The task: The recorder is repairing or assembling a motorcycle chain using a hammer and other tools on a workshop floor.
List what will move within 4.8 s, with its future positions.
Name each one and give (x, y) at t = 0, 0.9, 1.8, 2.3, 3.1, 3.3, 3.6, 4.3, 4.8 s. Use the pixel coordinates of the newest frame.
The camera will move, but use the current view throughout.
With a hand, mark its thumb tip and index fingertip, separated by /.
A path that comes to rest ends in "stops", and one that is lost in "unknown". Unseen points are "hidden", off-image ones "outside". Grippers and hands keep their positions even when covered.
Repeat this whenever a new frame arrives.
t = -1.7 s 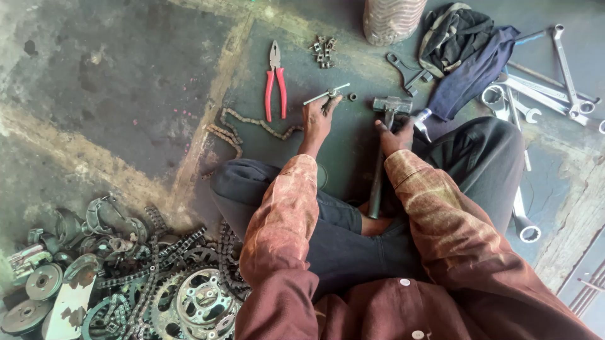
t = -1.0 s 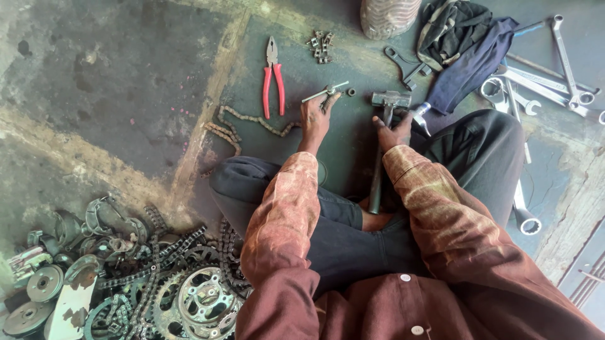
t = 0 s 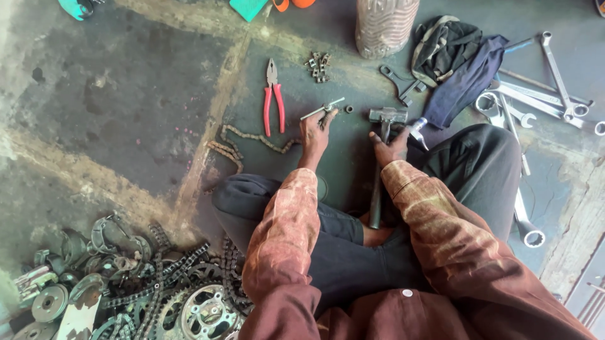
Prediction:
steel hammer with dark handle: (381, 159) (382, 157) (385, 156) (384, 154) (389, 146) (361, 141) (330, 148) stops
T-handle chain breaker tool: (328, 109) (327, 109) (329, 109) (328, 108) (331, 104) (335, 102) stops
left hand: (335, 110)/(331, 111) (335, 109)/(330, 112) (337, 108)/(330, 113) (336, 108)/(332, 107) (339, 105)/(334, 103) (341, 105)/(337, 101) (343, 105)/(338, 100) (346, 104)/(342, 102) (344, 105)/(337, 96)
right hand: (373, 133)/(396, 126) (374, 134)/(409, 122) (376, 132)/(412, 120) (378, 130)/(398, 121) (392, 131)/(389, 131) (375, 136)/(378, 124) (349, 147)/(358, 111) (350, 140)/(358, 105) (350, 140)/(359, 104)

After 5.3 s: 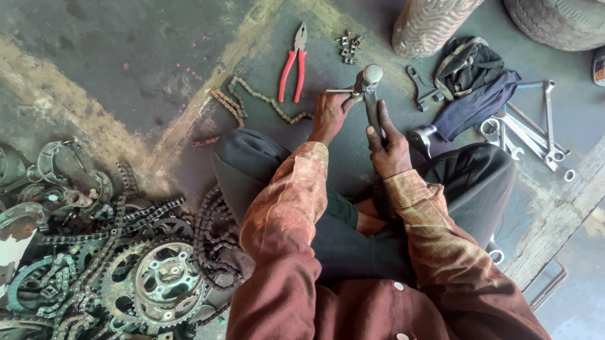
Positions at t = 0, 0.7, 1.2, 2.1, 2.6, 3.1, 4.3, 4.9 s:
steel hammer with dark handle: (374, 124) (383, 114) (389, 125) (382, 137) (403, 131) stops
T-handle chain breaker tool: (353, 92) (353, 92) (350, 87) (337, 66) (344, 65) (343, 77) (346, 87) (344, 90)
rusty motorcycle chain length: (269, 100) (269, 100) (269, 100) (269, 100) (269, 100) (269, 100) (284, 88) (280, 88)
left hand: (358, 99)/(354, 90) (357, 100)/(351, 93) (357, 91)/(352, 86) (347, 73)/(338, 78) (353, 72)/(341, 73) (355, 93)/(340, 75) (346, 99)/(340, 89) (344, 100)/(339, 90)
right hand: (369, 129)/(384, 101) (377, 125)/(395, 91) (381, 135)/(398, 105) (375, 129)/(380, 125) (438, 68)/(438, 62) (383, 91)/(386, 85) (368, 97)/(362, 89) (362, 102)/(358, 93)

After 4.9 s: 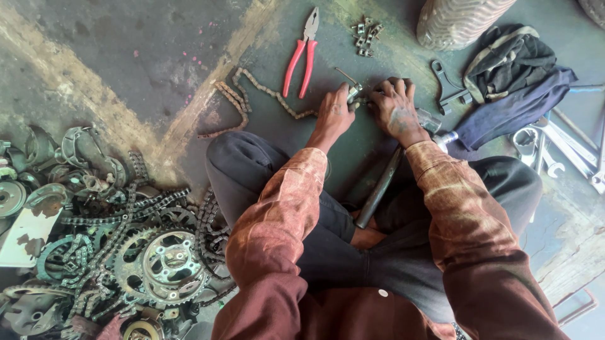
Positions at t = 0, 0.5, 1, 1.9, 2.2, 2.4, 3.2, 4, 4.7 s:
T-handle chain breaker tool: (354, 91) (356, 92) (344, 66) (361, 84) (362, 85) (363, 86) (367, 88) (370, 89) (370, 80)
left hand: (353, 102)/(348, 91) (355, 105)/(348, 85) (350, 66)/(352, 66) (369, 92)/(365, 79) (370, 94)/(367, 80) (370, 95)/(367, 82) (373, 97)/(370, 84) (372, 99)/(373, 85) (375, 89)/(372, 76)
right hand: (371, 106)/(369, 95) (371, 108)/(367, 97) (370, 107)/(365, 94) (370, 107)/(367, 99) (370, 108)/(369, 99) (369, 108)/(368, 99) (372, 106)/(371, 99) (373, 106)/(374, 96) (406, 132)/(420, 124)

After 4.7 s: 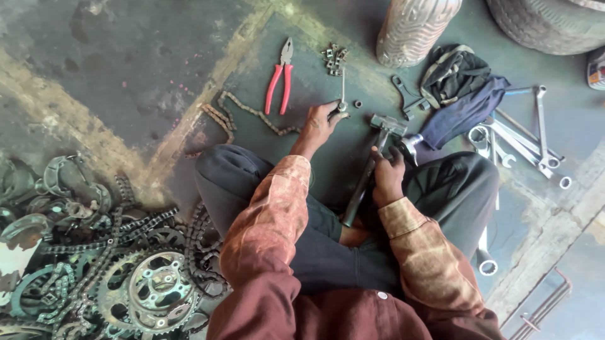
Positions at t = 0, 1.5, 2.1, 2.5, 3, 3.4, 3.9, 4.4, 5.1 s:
steel hammer with dark handle: (371, 162) (358, 146) (357, 145) (361, 143) (357, 144) (358, 144) (360, 144) (369, 140) (375, 149)
right hand: (377, 149)/(387, 142) (347, 154)/(367, 119) (345, 153)/(366, 118) (349, 150)/(371, 116) (346, 151)/(366, 117) (346, 151)/(367, 117) (345, 150)/(365, 119) (356, 151)/(378, 116) (365, 151)/(387, 123)

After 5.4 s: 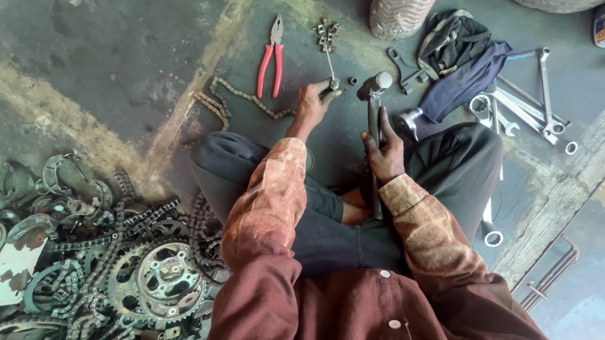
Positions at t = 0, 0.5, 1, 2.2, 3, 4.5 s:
steel hammer with dark handle: (373, 132) (371, 131) (360, 129) (357, 128) (358, 126) (376, 136)
T-handle chain breaker tool: (334, 83) (337, 85) (338, 87) (338, 92) (337, 92) (306, 93)
left hand: (338, 93)/(336, 79) (338, 94)/(340, 80) (340, 93)/(339, 79) (339, 96)/(340, 82) (337, 98)/(338, 84) (308, 98)/(301, 91)
right hand: (364, 136)/(384, 106) (360, 134)/(381, 104) (351, 136)/(370, 102) (348, 136)/(365, 100) (347, 133)/(365, 97) (368, 131)/(376, 122)

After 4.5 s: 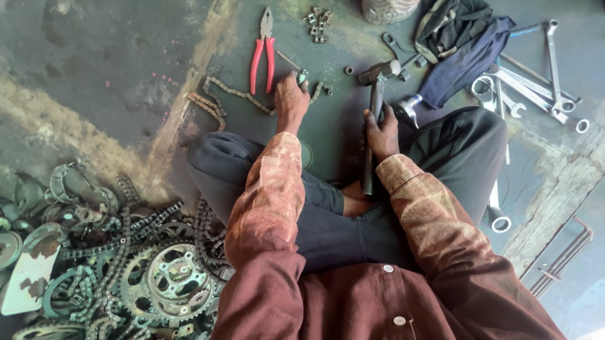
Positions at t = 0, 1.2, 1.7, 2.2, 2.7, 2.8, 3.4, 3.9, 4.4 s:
steel hammer with dark handle: (374, 116) (363, 140) stops
T-handle chain breaker tool: (302, 76) (306, 79) (306, 86) (309, 87) (307, 87) (309, 86) (317, 89) (313, 71) (318, 82)
rusty motorcycle chain length: (247, 95) (247, 95) (241, 106) (244, 104) (246, 104) (247, 101) (257, 106) stops
left hand: (304, 82)/(297, 75) (324, 95)/(321, 84) (319, 102)/(325, 99) (318, 104)/(322, 97) (317, 102)/(323, 99) (321, 101)/(325, 99) (321, 96)/(314, 87) (318, 74)/(321, 68) (328, 87)/(326, 78)
right hand: (367, 112)/(376, 101) (349, 116)/(355, 98) (331, 115)/(331, 93) (337, 106)/(335, 97) (340, 106)/(335, 96) (341, 105)/(338, 94) (348, 109)/(344, 98) stops

